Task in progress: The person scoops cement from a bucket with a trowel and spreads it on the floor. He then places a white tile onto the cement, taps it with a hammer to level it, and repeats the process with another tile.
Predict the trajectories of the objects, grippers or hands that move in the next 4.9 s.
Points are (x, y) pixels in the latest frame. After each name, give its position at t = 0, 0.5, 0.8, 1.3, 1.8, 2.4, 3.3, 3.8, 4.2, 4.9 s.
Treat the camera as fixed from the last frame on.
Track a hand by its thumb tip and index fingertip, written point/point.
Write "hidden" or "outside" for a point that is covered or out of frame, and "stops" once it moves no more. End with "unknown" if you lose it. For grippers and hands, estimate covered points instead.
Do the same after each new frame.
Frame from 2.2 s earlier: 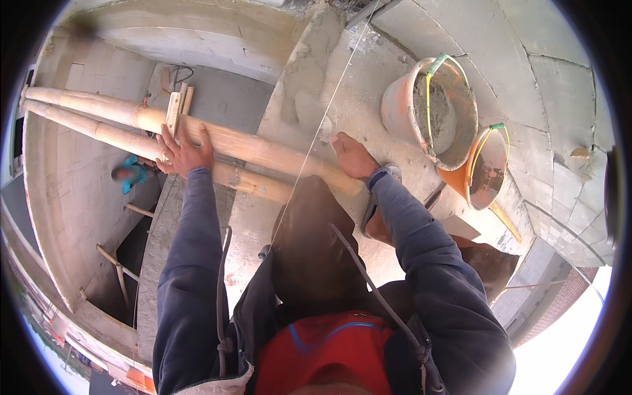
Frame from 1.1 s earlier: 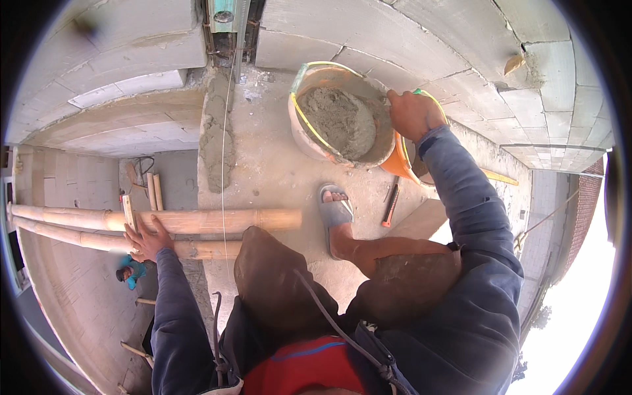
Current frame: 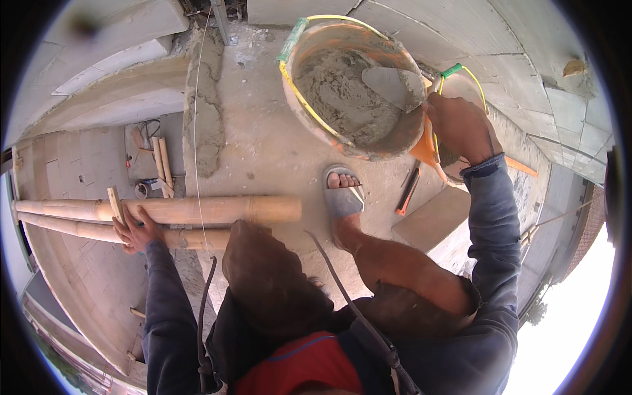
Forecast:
metal trowel with wooden handle: (403, 91) (361, 116) (392, 105) (257, 148) (208, 117) (231, 128) (348, 93) (361, 127) (380, 117) (219, 81)
right hand: (425, 108)/(432, 109) (387, 122)/(387, 118) (422, 124)/(415, 125) (268, 163)/(271, 165) (224, 118)/(212, 133) (247, 148)/(261, 142) (376, 126)/(374, 115) (400, 135)/(396, 126) (418, 158)/(411, 140) (228, 72)/(221, 86)

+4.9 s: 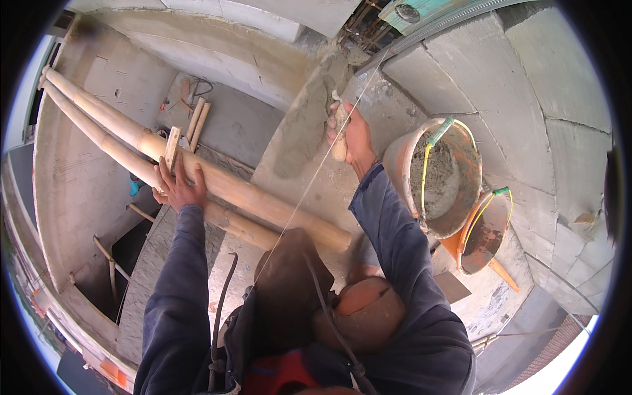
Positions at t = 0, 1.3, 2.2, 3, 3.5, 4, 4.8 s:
metal trowel with wooden handle: (335, 104) (435, 213) (369, 221) (343, 101) (328, 122) (301, 177) (326, 162)
left hand: (197, 166)/(178, 153) (181, 164)/(162, 153) (190, 165)/(172, 154) (196, 168)/(177, 155) (198, 166)/(179, 153) (196, 164)/(178, 152) (188, 162)/(170, 150)
right hand: (347, 102)/(333, 109) (442, 240)/(447, 231) (394, 258)/(389, 249) (345, 111)/(344, 119) (336, 133)/(340, 141) (316, 197)/(324, 195) (334, 198)/(341, 187)

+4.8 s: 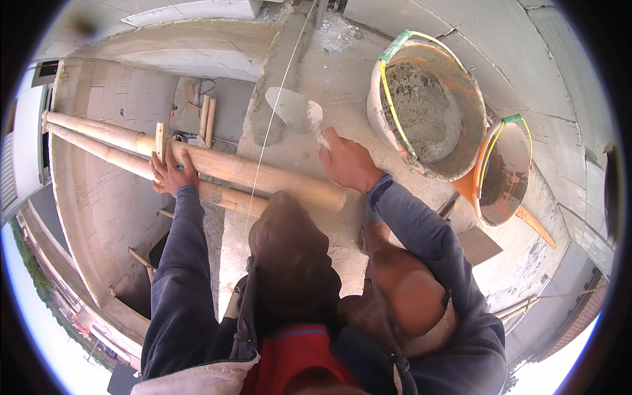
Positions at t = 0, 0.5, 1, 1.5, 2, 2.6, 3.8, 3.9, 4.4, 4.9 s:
metal trowel with wooden handle: (306, 117) (490, 206) (533, 234) (465, 286) (467, 275) (484, 248) (404, 242) (406, 222) (412, 220) (507, 188)
white concrete block: (476, 247) (476, 247) (476, 247) (479, 274) (469, 273) (473, 277) (496, 292) (494, 291) (493, 288) (492, 303)
left hand: (184, 149)/(167, 143) (166, 143)/(149, 134) (389, 244)/(397, 224) (461, 283)/(483, 264) (459, 285)/(492, 267) (387, 261)/(396, 245) (410, 292)/(453, 259) (404, 298)/(441, 267) (387, 307)/(424, 283) (375, 313)/(406, 299)
right hand: (321, 151)/(329, 140) (472, 251)/(489, 228) (503, 250)/(509, 249) (453, 272)/(454, 274) (454, 266)/(455, 260) (454, 255)/(457, 245) (403, 270)/(415, 258) (397, 254)/(406, 245) (407, 260)/(415, 248) (505, 216)/(513, 204)

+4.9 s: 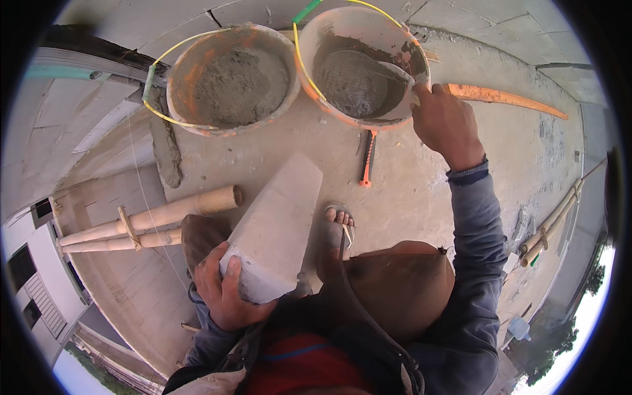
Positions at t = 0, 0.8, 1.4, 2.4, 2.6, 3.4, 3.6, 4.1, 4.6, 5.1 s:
metal trowel with wooden handle: (393, 75) (363, 89) (370, 106) (349, 160) (327, 170) (376, 123) (376, 81) (380, 106) (337, 168) (298, 216)
white concrete block: (276, 227) (238, 240) (242, 256) (246, 250) (241, 252) (225, 249) (241, 242) stops
left hand: (269, 285)/(234, 257) (271, 291)/(235, 264) (266, 282)/(229, 251) (242, 275)/(196, 243) (239, 273)/(191, 240) (233, 271)/(180, 236) (240, 269)/(190, 236) (246, 269)/(197, 236) (247, 267)/(197, 233) (244, 265)/(194, 230)
right hand: (420, 105)/(420, 84) (389, 100)/(390, 97) (392, 112)/(400, 118) (368, 188)/(366, 178) (345, 201)/(346, 185) (397, 168)/(401, 149) (396, 94)/(400, 89) (410, 109)/(409, 117) (358, 204)/(354, 191) (314, 242)/(313, 227)

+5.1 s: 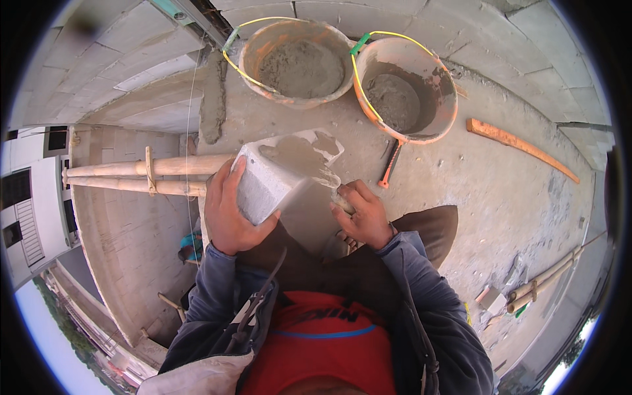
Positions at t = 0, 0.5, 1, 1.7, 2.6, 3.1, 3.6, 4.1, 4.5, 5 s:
metal trowel with wooden handle: (326, 182) (329, 162) (342, 163) (345, 160) (337, 172) (349, 163) (410, 158) (383, 98) (409, 114) (409, 114)
white concrete block: (283, 173) (275, 173) (270, 173) (267, 179) (267, 177) (254, 170) (248, 172) (272, 182) (270, 207) (272, 181)
left hand: (267, 211)/(239, 158) (263, 212)/(227, 161) (261, 212)/(225, 162) (262, 213)/(229, 165) (261, 214)/(226, 165) (245, 205)/(204, 160) (236, 206)/(196, 163) (278, 217)/(236, 179) (278, 237)/(235, 201) (289, 224)/(243, 172)
right hand: (333, 209)/(337, 194) (335, 197)/(342, 182) (346, 192)/(353, 178) (361, 163)/(346, 175) (334, 222)/(339, 196) (352, 191)/(339, 183) (410, 206)/(406, 189) (375, 141)/(361, 97) (281, 210)/(243, 188) (314, 197)/(225, 133)

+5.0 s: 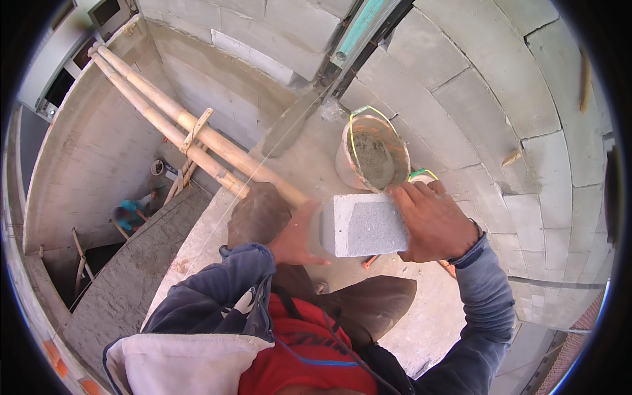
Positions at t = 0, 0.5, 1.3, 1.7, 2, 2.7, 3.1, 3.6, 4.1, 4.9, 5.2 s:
white concrete block: (362, 225) (427, 170) (142, 291) (164, 306) (160, 259) (173, 176) (171, 178) (170, 175) (245, 112) (292, 94) (300, 95)
turquoise spirit level: (361, 26) (361, 26) outside (344, 7) (387, 21) (420, 322) (393, 300) (411, 286) (421, 276) stops
left hand: (327, 258)/(317, 203) (340, 234)/(333, 137) (149, 334)/(116, 277) (169, 349)/(122, 311) (150, 306)/(112, 251) (153, 185)/(139, 143) (154, 187)/(131, 145) (158, 189)/(140, 148) (233, 124)/(211, 92) (295, 91)/(268, 75) (300, 98)/(274, 76)
right hand: (405, 247)/(393, 191) (504, 242)/(517, 118) outside outside (470, 39)/(483, 39) (434, 312)/(430, 322) (394, 290)/(393, 305) (389, 275)/(386, 282) (399, 274)/(397, 287) (388, 285)/(395, 295) (385, 290)/(392, 298)

